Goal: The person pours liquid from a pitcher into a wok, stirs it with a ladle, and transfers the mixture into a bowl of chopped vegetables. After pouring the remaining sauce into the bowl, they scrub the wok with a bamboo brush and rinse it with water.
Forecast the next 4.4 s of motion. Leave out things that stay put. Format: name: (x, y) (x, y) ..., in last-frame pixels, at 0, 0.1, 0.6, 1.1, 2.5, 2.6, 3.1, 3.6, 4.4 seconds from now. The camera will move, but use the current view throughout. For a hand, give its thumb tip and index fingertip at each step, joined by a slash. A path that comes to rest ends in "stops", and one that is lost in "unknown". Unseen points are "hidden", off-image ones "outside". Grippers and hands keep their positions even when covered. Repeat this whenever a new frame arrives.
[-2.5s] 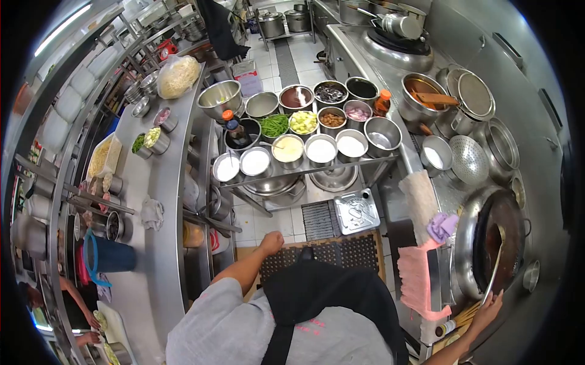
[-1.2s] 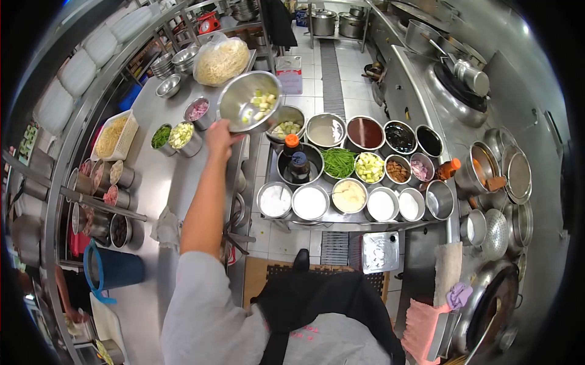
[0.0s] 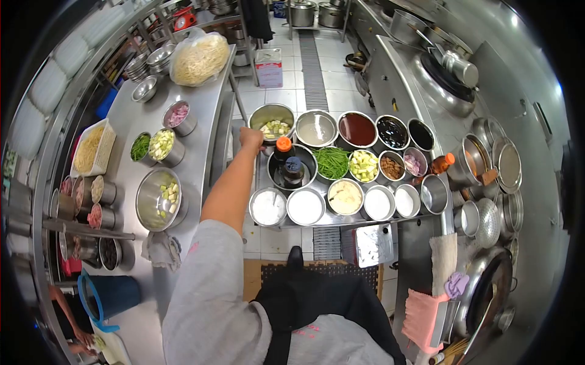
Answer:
small steel pot of chopped vegetables: (271, 124) (270, 125) (266, 78) (473, 268) (502, 269) (502, 270) (509, 275) (510, 279) (507, 282)
left hand: (261, 131)/(250, 130) (257, 132)/(248, 128) (222, 76)/(217, 59) (462, 237)/(468, 231) (493, 209)/(490, 203) (491, 207)/(489, 201) (507, 256)/(504, 256) (510, 260)/(506, 262) (506, 265)/(502, 265)
right hand: (371, 317)/(370, 317) (367, 324)/(366, 325) (396, 300)/(393, 298) (473, 291)/(475, 278) (495, 283)/(493, 286) (496, 283)/(493, 287) (505, 297)/(505, 297) (479, 336)/(486, 330) (484, 330)/(484, 328)

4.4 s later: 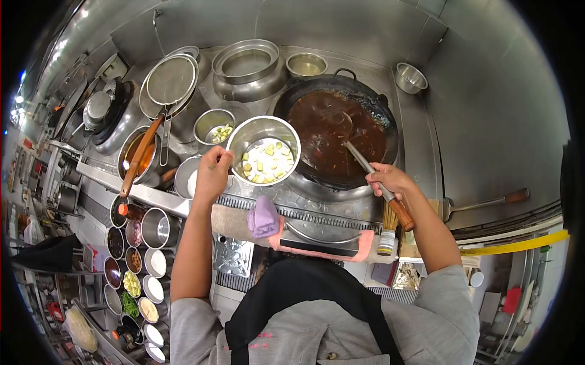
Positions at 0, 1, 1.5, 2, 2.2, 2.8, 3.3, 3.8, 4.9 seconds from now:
small steel pot of chopped vegetables: (263, 151) (293, 136) (293, 141) stops
long metal ladle with wooden handle: (368, 170) (394, 166) (355, 168) (401, 159) (396, 162) (388, 177) (374, 172) (363, 169) (387, 172)
left hand: (231, 153)/(228, 163) (269, 119)/(268, 129) (265, 132)/(264, 137) (262, 136)/(261, 142) (261, 136)/(261, 141) (264, 134)/(264, 139) (265, 133)/(263, 139) (259, 138)/(257, 143) (261, 136)/(261, 140)
right hand: (368, 177)/(365, 172) (411, 190)/(399, 172) (381, 207)/(376, 174) (403, 186)/(406, 163) (399, 183)/(403, 163) (397, 190)/(392, 180) (394, 204)/(382, 181) (384, 220)/(377, 183) (397, 184)/(393, 175)

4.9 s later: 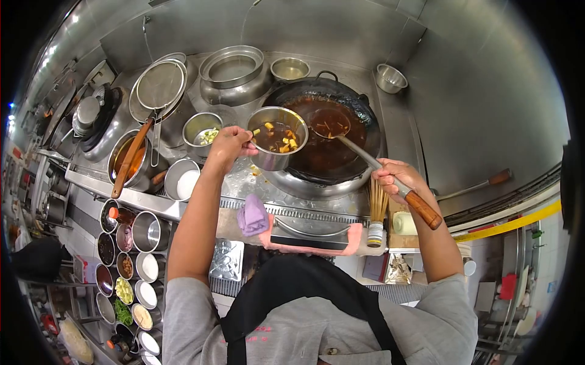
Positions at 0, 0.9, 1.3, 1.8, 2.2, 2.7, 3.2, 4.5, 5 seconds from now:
long metal ladle with wooden handle: (370, 162) (339, 157) (367, 144) (359, 159) (368, 157) (365, 147) (337, 154) (382, 157) (347, 149)
right hand: (380, 170)/(376, 163) (366, 192)/(359, 157) (377, 169)/(371, 148) (361, 170)/(360, 158) (378, 165)/(374, 158) (391, 166)/(375, 151) (369, 200)/(360, 164) (397, 172)/(388, 160) (372, 178)/(359, 155)

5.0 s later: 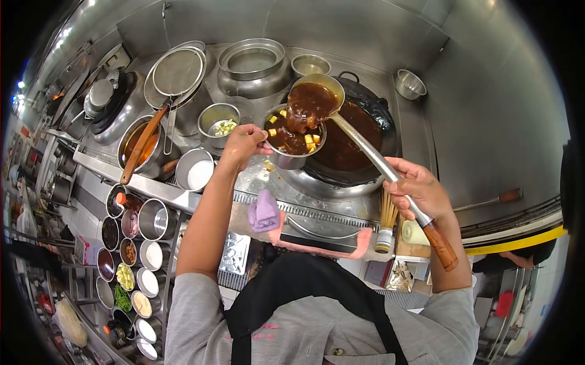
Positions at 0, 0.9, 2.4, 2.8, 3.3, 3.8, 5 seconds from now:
small steel pot of chopped vegetables: (293, 137) (291, 135) (232, 199) (161, 321) (109, 364) (81, 339) (104, 318)
left hand: (266, 131)/(264, 137) (264, 133)/(263, 138) (195, 230)/(199, 233) (148, 348)/(152, 349) outside (84, 353)/(85, 353) (107, 330)/(109, 331)
right hand: (393, 188)/(382, 163) (389, 174)/(388, 152) (265, 181)/(263, 179) (163, 312)/(163, 307) (95, 347)/(96, 346) (70, 321)/(71, 321) (99, 304)/(99, 304)

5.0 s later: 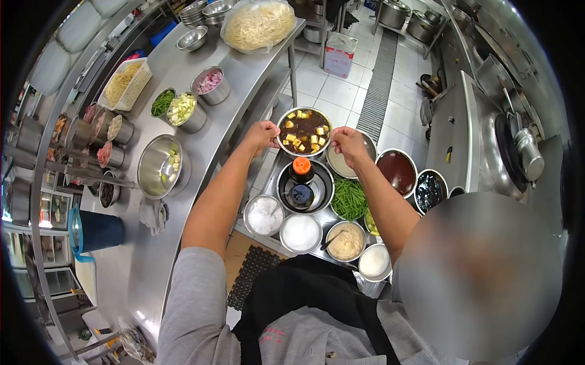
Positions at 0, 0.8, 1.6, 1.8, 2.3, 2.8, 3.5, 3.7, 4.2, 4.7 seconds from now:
small steel pot of chopped vegetables: (470, 326) (470, 326) (470, 326) (470, 326) (470, 326) (470, 326) (473, 324) (475, 331) outside outside
left hand: (280, 129)/(279, 132) (281, 133)/(280, 135) (310, 309)/(318, 303) (334, 330)/(339, 324) (433, 361)/(438, 355) (466, 327)/(470, 316) (473, 315)/(474, 310) (476, 319)/(475, 318) (476, 352)/(471, 352) outside
right hand: (333, 135)/(332, 134) (343, 130)/(341, 126) (370, 352)/(375, 348) outside outside outside outside outside outside outside

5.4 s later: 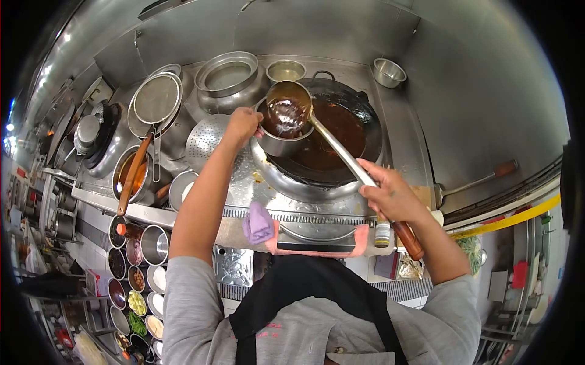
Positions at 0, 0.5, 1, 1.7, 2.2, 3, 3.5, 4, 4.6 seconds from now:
small steel pot of chopped vegetables: (284, 130) (264, 136) (265, 138) (268, 139) (264, 138) stops
long metal ladle with wooden handle: (346, 159) (374, 147) (360, 168) (347, 158) (342, 147) (358, 167) (358, 151) (319, 161) (379, 161)
left hand: (262, 115)/(262, 121) (239, 129)/(237, 137) (240, 134)/(238, 135) (248, 129)/(244, 132) (238, 137)/(235, 140) stops
right hand: (364, 193)/(357, 166) (381, 169)/(379, 151) (370, 172)/(369, 172) (370, 175)/(359, 159) (369, 182)/(360, 157) (368, 170)/(365, 168) (384, 160)/(368, 150) (351, 199)/(343, 166) (382, 181)/(387, 162)

